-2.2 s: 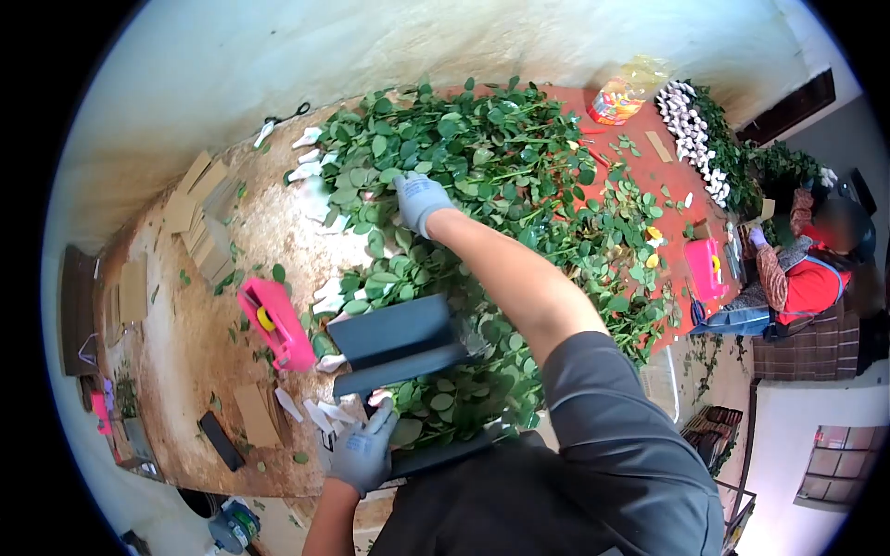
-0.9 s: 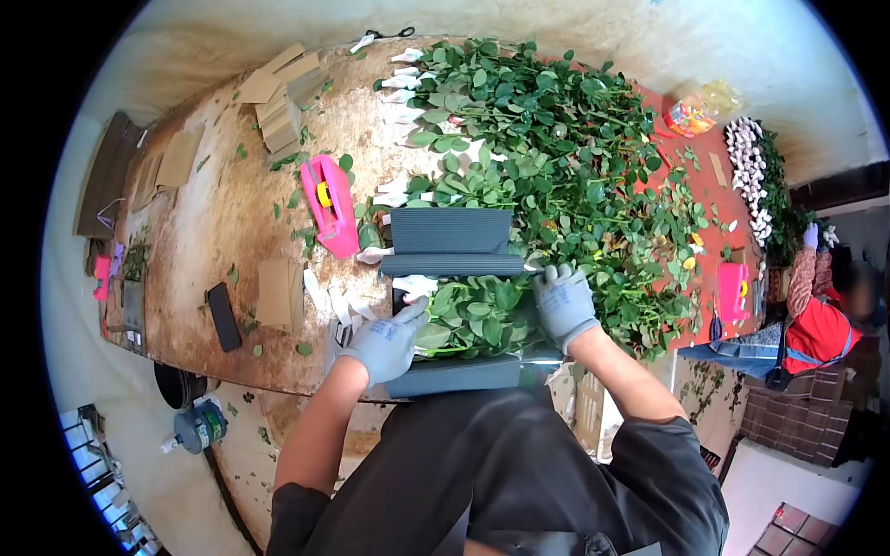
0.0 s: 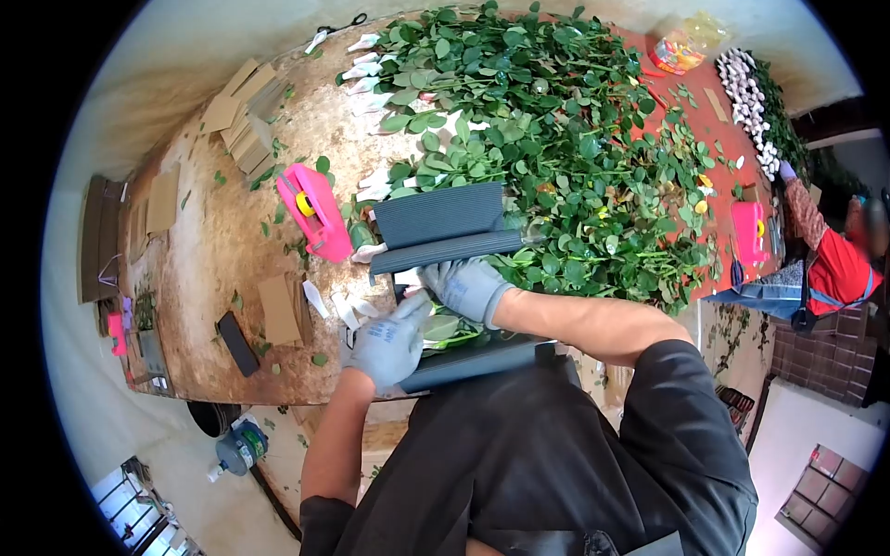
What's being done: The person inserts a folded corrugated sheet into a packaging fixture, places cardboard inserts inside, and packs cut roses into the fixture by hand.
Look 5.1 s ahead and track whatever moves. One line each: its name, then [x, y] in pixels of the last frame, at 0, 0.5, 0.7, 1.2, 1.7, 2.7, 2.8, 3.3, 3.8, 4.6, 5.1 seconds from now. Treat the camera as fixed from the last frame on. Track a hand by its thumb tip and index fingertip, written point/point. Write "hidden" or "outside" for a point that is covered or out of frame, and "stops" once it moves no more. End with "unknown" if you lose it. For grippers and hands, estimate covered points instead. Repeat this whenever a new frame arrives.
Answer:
dark gray folded corrugated sheet: [445, 253] [445, 253] [445, 253] [445, 253] [445, 253] [424, 347] [452, 322] [457, 306] [449, 288] [444, 288] [442, 287]
bunch of white net bud sleeves: [341, 304] [341, 304] [341, 304] [341, 304] [341, 304] [341, 304] [341, 304] [341, 304] [338, 307] [363, 301] [358, 302]
left hand: [416, 331]/[426, 302] [393, 293]/[393, 280] [387, 304]/[386, 293] [421, 338]/[428, 308] [420, 332]/[423, 303] [387, 344]/[391, 320] [397, 367]/[413, 348] [390, 381]/[399, 358] [383, 334]/[380, 315] [370, 339]/[367, 321] [348, 307]/[339, 299]
right hand: [442, 276]/[440, 267] [448, 276]/[437, 261] [447, 277]/[439, 263] [443, 280]/[431, 261] [446, 287]/[439, 270] [606, 412]/[526, 339] [524, 308]/[477, 288] [431, 345]/[431, 315] [437, 337]/[437, 311] [434, 341]/[438, 310] [444, 331]/[441, 313]

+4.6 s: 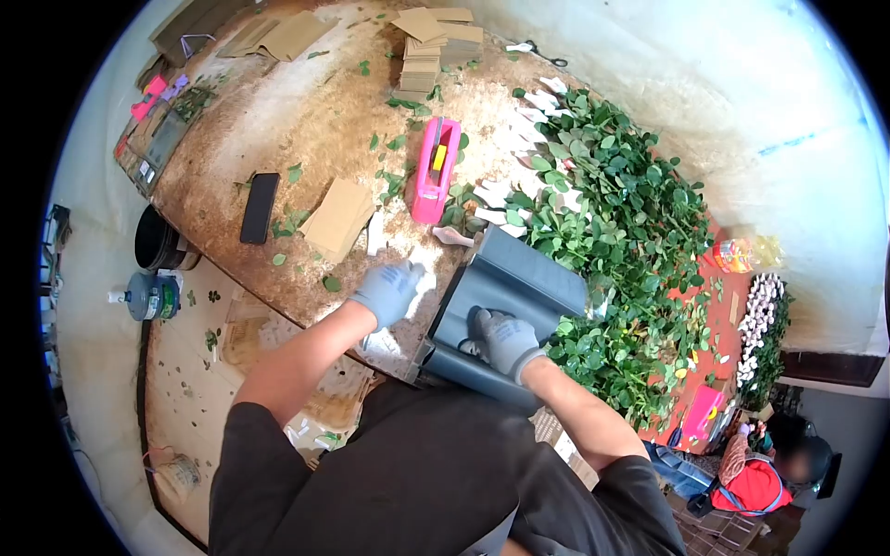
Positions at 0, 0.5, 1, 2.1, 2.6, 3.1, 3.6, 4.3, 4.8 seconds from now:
bunch of white net bud sleeves: [416, 268] [406, 266] [425, 267] [433, 263] [404, 330] hidden hidden hidden hidden
left hand: [407, 303]/[414, 287] [406, 264]/[401, 251] [415, 269]/[414, 251] [426, 277]/[422, 257] [397, 339]/[400, 327] [264, 371]/[253, 358] [312, 359]/[315, 356] [466, 366]/[467, 356] [451, 324]/[443, 300]
right hand: [467, 343]/[484, 322] [479, 340]/[485, 325] [473, 342]/[484, 325] [463, 344]/[481, 328] [476, 345]/[483, 332] [482, 358]/[483, 340] [479, 352]/[484, 334] [474, 343]/[484, 326] [469, 342]/[484, 324]

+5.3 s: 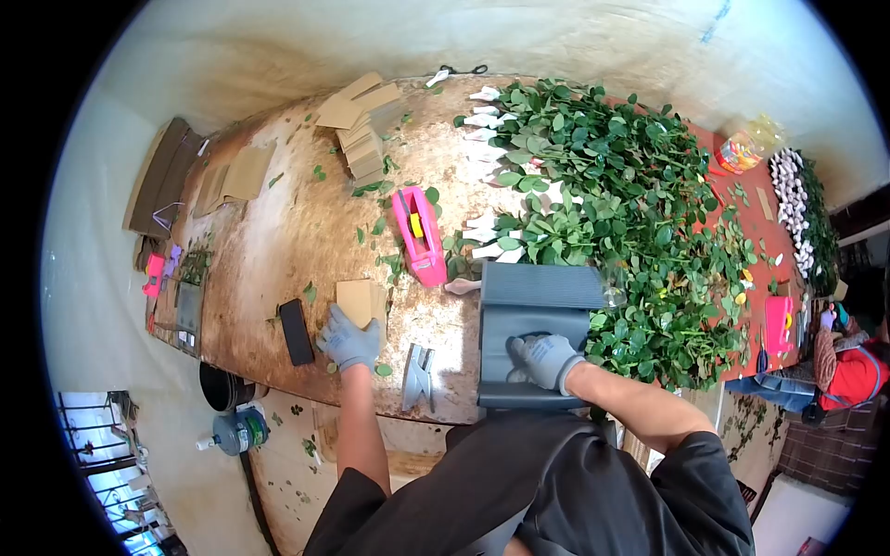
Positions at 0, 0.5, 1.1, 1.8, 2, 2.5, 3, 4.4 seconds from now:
brown cardboard insert: [356, 304] [504, 343] [513, 340] [521, 339] stops
left hand: [377, 324]/[331, 307] [501, 349]/[501, 341] [532, 390]/[531, 373] [516, 399]/[516, 387] [513, 398]/[518, 386] [507, 400]/[514, 385] stops
right hand: [514, 376]/[521, 351] [523, 368]/[525, 349] [524, 348]/[529, 351] [559, 233]/[559, 212] [581, 228]/[579, 216] [575, 170]/[573, 164] [585, 225]/[584, 225] [651, 100]/[645, 84]

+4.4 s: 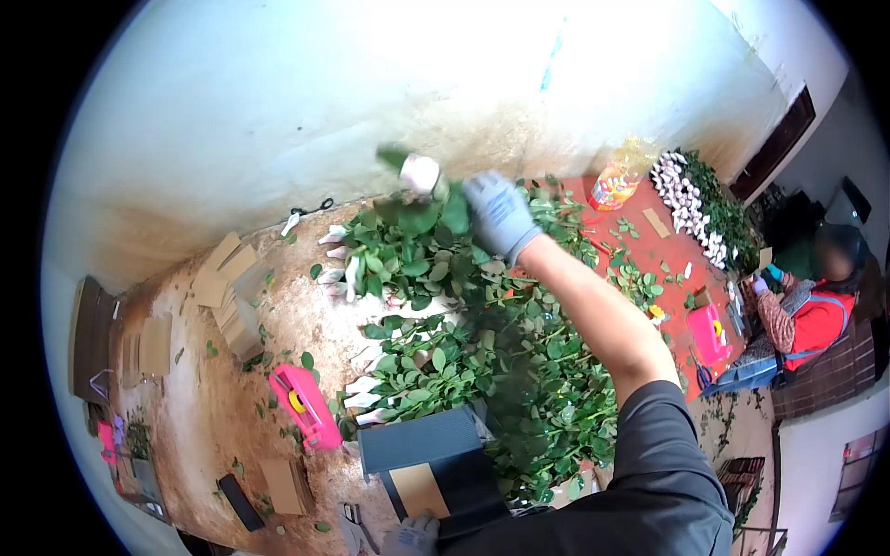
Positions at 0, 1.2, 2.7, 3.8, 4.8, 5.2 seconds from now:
dark gray folded corrugated sheet: [442, 461] [445, 454] [444, 465] [440, 448] [438, 444] [434, 443]
leafy cut rose: [480, 215] [444, 314] [469, 311] [505, 484] [466, 486] [462, 491]
white net bud sleeve: [420, 174] [348, 337] [362, 328] [400, 508] [452, 496] [419, 505]
right hand: [473, 208]/[462, 193] [426, 318]/[408, 308] [461, 310]/[460, 308] [526, 485]/[518, 475] [462, 491]/[449, 484] [446, 500]/[440, 490]

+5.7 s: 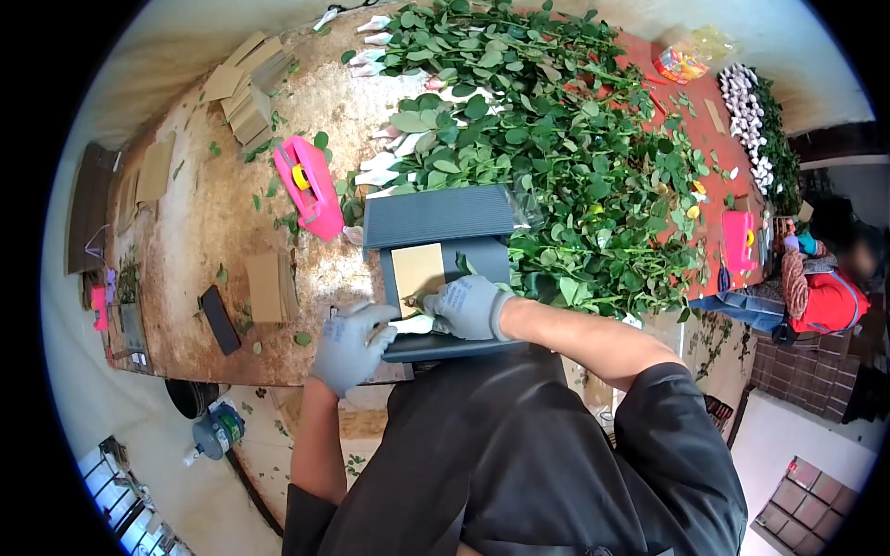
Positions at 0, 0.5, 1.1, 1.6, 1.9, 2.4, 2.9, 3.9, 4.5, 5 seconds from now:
leafy cut rose: [466, 311] [460, 310] [456, 311] [465, 311] [459, 309] [574, 279] [709, 422] hidden hidden hidden
white net bud sleeve: [410, 325] [387, 324] [375, 297] [375, 297] [375, 297] hidden hidden hidden hidden hidden
long-stemmed leafy rose: hidden hidden hidden hidden hidden hidden hidden [487, 49] [498, 22] [537, 71]
left hand: [394, 332]/[392, 316] [366, 332]/[362, 335] [420, 362]/[422, 332] [421, 358]/[426, 334] [425, 363]/[409, 307] [424, 365]/[418, 302] [421, 359]/[418, 326] [402, 347]/[415, 325] [402, 347]/[417, 321] [412, 357]/[415, 334]
right hand: [442, 322]/[438, 310] [441, 320]/[437, 309] [436, 325]/[434, 314] [453, 312]/[451, 296] [441, 325]/[430, 309] [580, 272]/[578, 243] [757, 402]/[763, 394] [478, 40]/[476, 37] [497, 18]/[494, 12] [599, 75]/[590, 61]

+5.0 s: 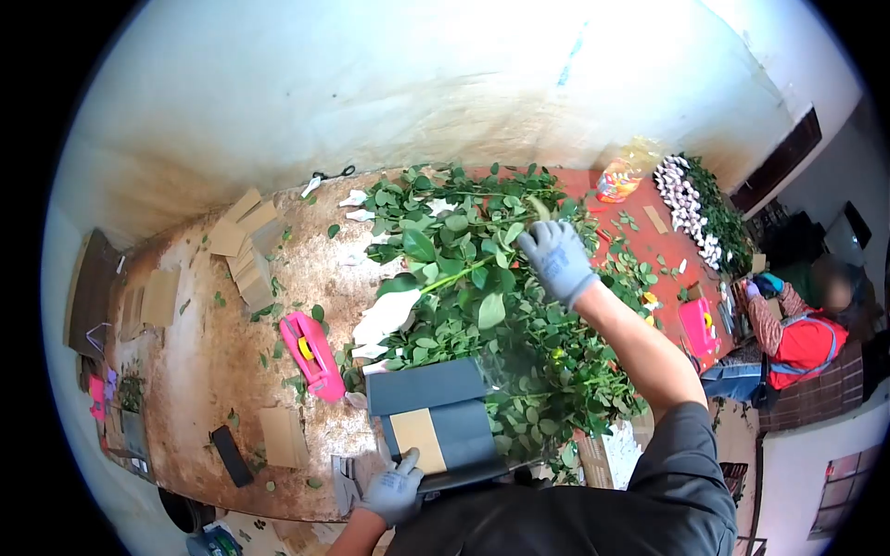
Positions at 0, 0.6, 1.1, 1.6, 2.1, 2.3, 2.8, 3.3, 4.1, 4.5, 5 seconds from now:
long-stemmed leafy rose: [487, 261] [489, 251] [531, 161] [662, 130] [595, 203] [686, 207] [614, 176] [768, 72] [528, 414] [503, 425] [487, 428]
leafy cut rose: hidden hidden [478, 277] [466, 245] [484, 271] [479, 256] [499, 296] [481, 163] [424, 335] stops
right hand: [535, 254]/[526, 243] [527, 256]/[514, 243] [545, 206]/[545, 192] [637, 140]/[647, 140] [597, 224]/[600, 209] [681, 199]/[681, 200] [637, 227]/[642, 209] [709, 60]/[727, 40] [552, 417]/[545, 408] [538, 433]/[537, 421] [423, 441]/[412, 426]

